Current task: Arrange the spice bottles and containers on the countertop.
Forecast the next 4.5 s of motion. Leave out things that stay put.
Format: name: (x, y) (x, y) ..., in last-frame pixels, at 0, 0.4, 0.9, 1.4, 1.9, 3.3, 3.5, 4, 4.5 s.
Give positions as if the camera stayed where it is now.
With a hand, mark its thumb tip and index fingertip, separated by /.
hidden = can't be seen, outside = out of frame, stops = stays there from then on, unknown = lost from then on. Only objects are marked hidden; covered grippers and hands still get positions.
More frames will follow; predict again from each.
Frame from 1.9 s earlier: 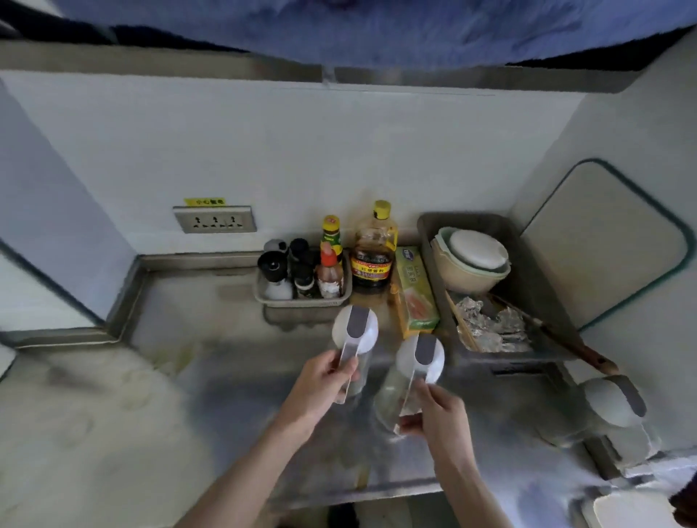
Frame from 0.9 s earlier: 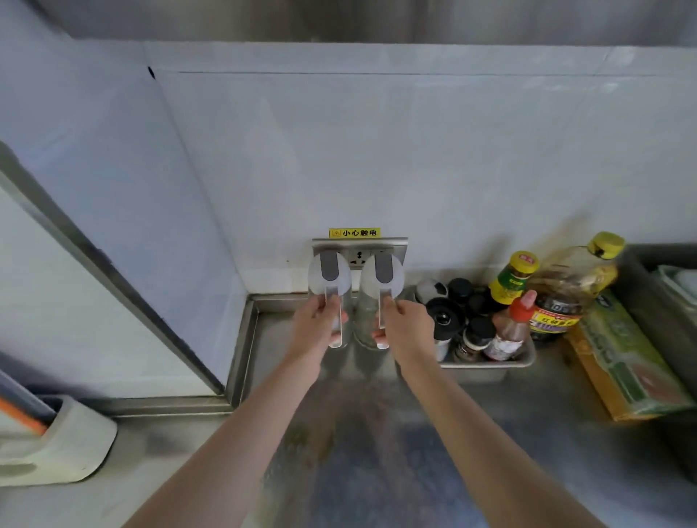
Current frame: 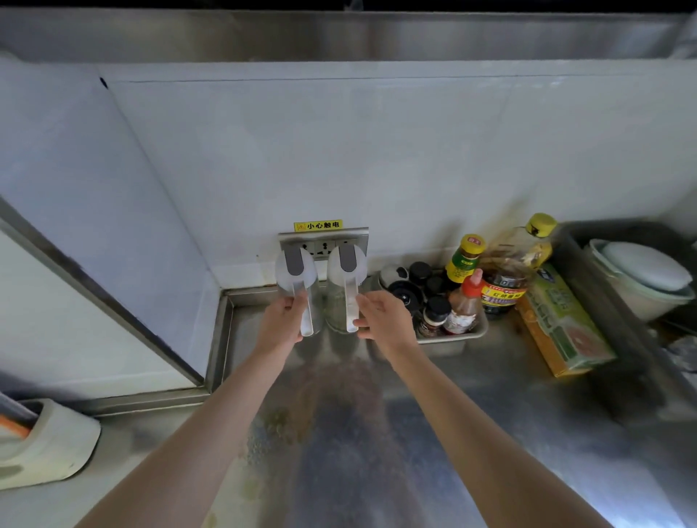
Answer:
glass oil dispenser with white lid: outside outside outside outside outside (222, 305) (225, 294) (225, 293) (225, 302)
left hand: (305, 285)/(307, 306) (393, 359)/(392, 354) outside outside outside (203, 358)/(109, 320) (200, 364)/(110, 321) (195, 364)/(113, 320) (225, 408)/(221, 377)
right hand: (360, 296)/(359, 300) (463, 373)/(456, 371) outside outside outside (224, 308)/(235, 332) (223, 295)/(227, 312) (221, 299)/(234, 303) (306, 392)/(316, 375)

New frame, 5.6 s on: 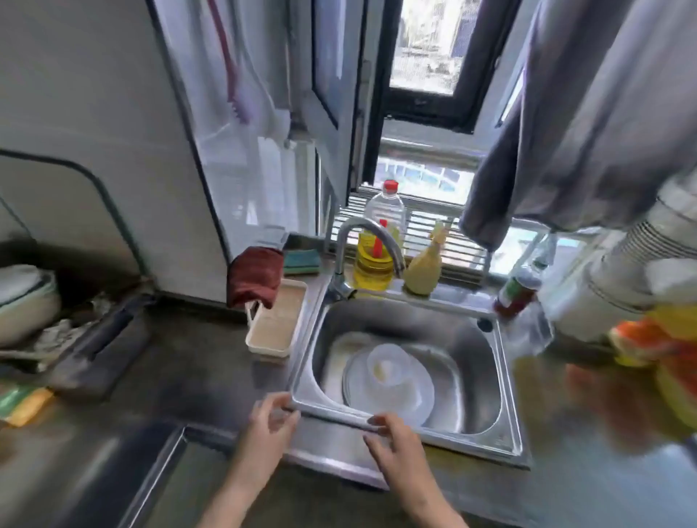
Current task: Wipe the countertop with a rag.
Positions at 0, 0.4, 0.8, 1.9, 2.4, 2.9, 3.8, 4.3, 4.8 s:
red-brown rag with black trim: (255, 277) (255, 277) (254, 276) (378, 313) (482, 376) (629, 466) (634, 458) (628, 460) (618, 443)
left hand: (294, 419)/(295, 405) (292, 311)/(286, 308) (237, 288)/(223, 291) (363, 291)/(366, 289) (475, 332)/(482, 335) (610, 442)/(601, 418) (587, 428)/(602, 425) (509, 395)/(503, 379) (507, 394)/(503, 376)
right hand: (363, 435)/(366, 426) (352, 358)/(348, 351) (269, 279)/(270, 290) (395, 315)/(403, 298) (480, 388)/(490, 367) (652, 434)/(638, 434) (601, 444)/(601, 420) (593, 443)/(588, 421) (582, 431)/(578, 408)

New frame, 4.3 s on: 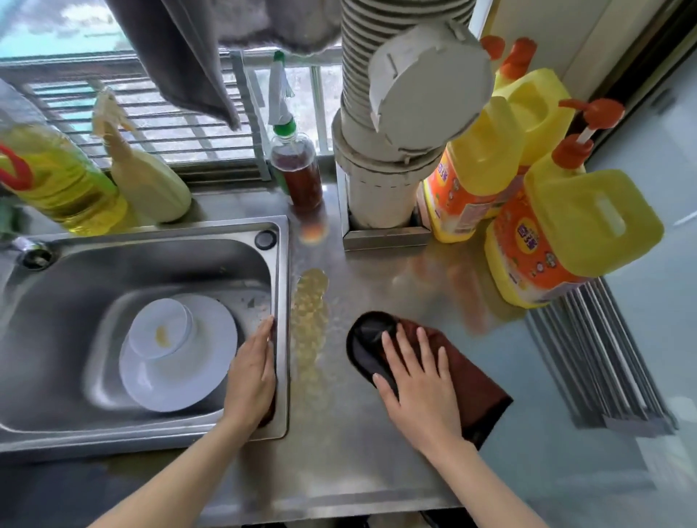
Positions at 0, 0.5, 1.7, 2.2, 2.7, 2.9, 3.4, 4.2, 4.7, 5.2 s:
red-brown rag with black trim: (427, 376) (417, 355) (349, 286) (338, 289) (351, 367) (331, 429) (320, 479) (521, 433) (491, 382) (422, 405)
left hand: (271, 340)/(274, 315) (273, 337)/(274, 311) (236, 374)/(240, 349) (233, 376)/(236, 352) (230, 369)/(236, 352) (204, 373)/(224, 358) (136, 436)/(162, 413) (358, 471)/(361, 428) (358, 474)/(362, 429) (309, 474)/(313, 429)
right hand: (379, 371)/(389, 336) (371, 356)/(378, 322) (308, 278)/(307, 250) (300, 291)/(295, 263) (310, 356)/(312, 320) (293, 414)/(292, 382) (289, 464)/(307, 422) (479, 405)/(499, 372) (438, 369)/(445, 328) (402, 373)/(392, 360)

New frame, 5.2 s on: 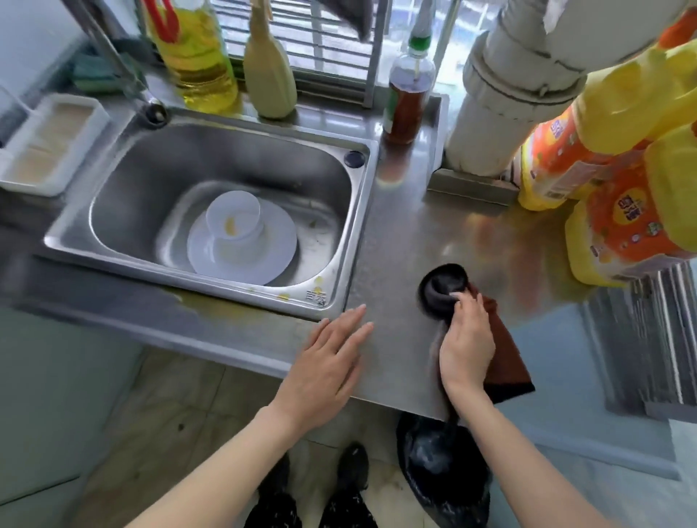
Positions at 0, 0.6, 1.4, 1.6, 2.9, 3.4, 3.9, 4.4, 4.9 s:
red-brown rag with black trim: (477, 332) (290, 326) (195, 308) (259, 330) (89, 300) (91, 299) (58, 281) outside outside
left hand: (358, 356)/(370, 322) (162, 316)/(147, 292) (233, 287)/(188, 279) (297, 317)/(253, 303) (111, 281)/(79, 281) (129, 285)/(85, 269) (92, 268)/(65, 247) (17, 271)/(29, 240) (7, 262)/(19, 227)
right hand: (460, 305)/(451, 294) (245, 330)/(249, 299) (350, 289)/(362, 258) (350, 286)/(359, 256) (227, 284)/(241, 273) (207, 296)/(241, 275) (160, 277)/(199, 258) (63, 258)/(90, 238) (65, 260)/(91, 239)

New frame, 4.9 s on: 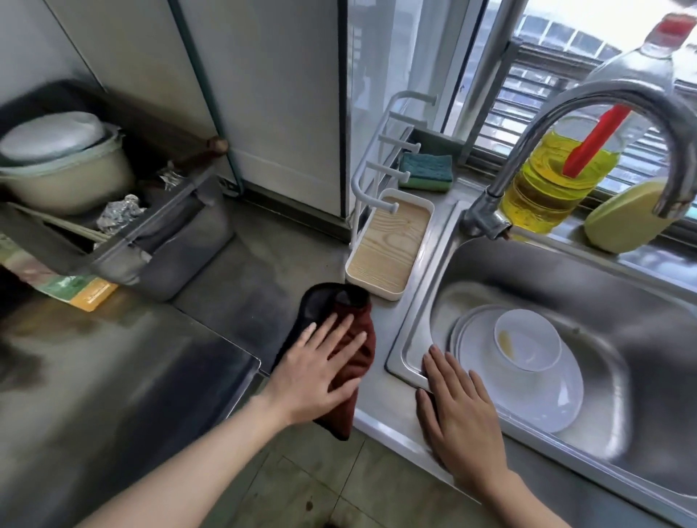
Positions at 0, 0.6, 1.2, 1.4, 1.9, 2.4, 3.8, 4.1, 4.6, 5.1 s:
red-brown rag with black trim: (330, 351) (314, 347) (298, 317) (285, 278) (266, 296) (165, 385) (121, 385) (84, 409) (69, 400) (27, 378)
left hand: (357, 373)/(359, 329) (341, 366)/(337, 319) (242, 353)/(235, 329) (238, 349)/(233, 329) (109, 435)/(105, 415) outside outside outside stops
right hand: (423, 389)/(426, 359) (419, 390)/(426, 359) (263, 305)/(275, 268) (255, 265)/(263, 234) (235, 295)/(228, 257) (161, 413)/(143, 388) (107, 421)/(99, 387) (80, 450)/(68, 420) (66, 437)/(50, 413) (22, 412)/(13, 387)

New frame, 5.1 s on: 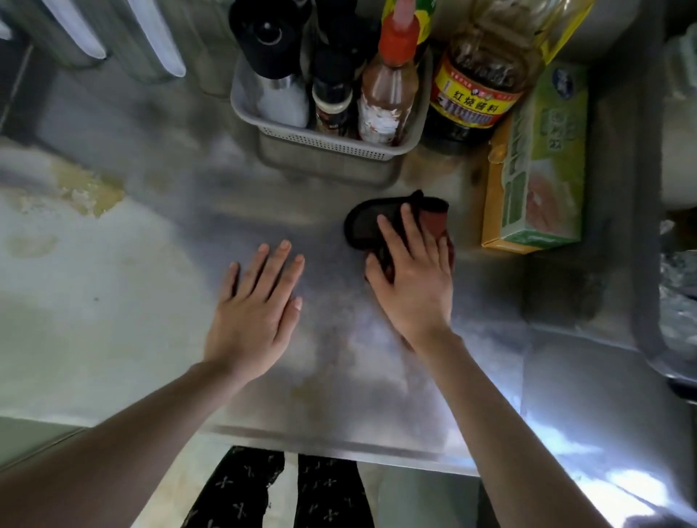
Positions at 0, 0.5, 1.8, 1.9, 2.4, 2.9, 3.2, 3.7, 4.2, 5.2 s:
red-brown rag with black trim: (401, 234) (409, 199) (257, 350) (308, 340) (279, 292) (241, 249) (154, 239) (155, 204) (129, 163) (79, 115)
left hand: (294, 294)/(293, 257) (294, 295)/(294, 258) (115, 342)/(124, 301) (72, 336)/(79, 296) (73, 335)/(82, 295) (75, 334)/(83, 293) (73, 333)/(83, 292) (87, 302)/(89, 272) (88, 290)/(98, 263) (64, 308)/(48, 276)
right hand: (374, 255)/(385, 221) (383, 217)/(389, 183) (226, 385)/(244, 335) (272, 360)/(300, 316) (243, 307)/(269, 267) (207, 265)/(230, 226) (124, 265)/(140, 223) (132, 240)/(143, 202) (112, 193)/(114, 164) (58, 138)/(54, 107)

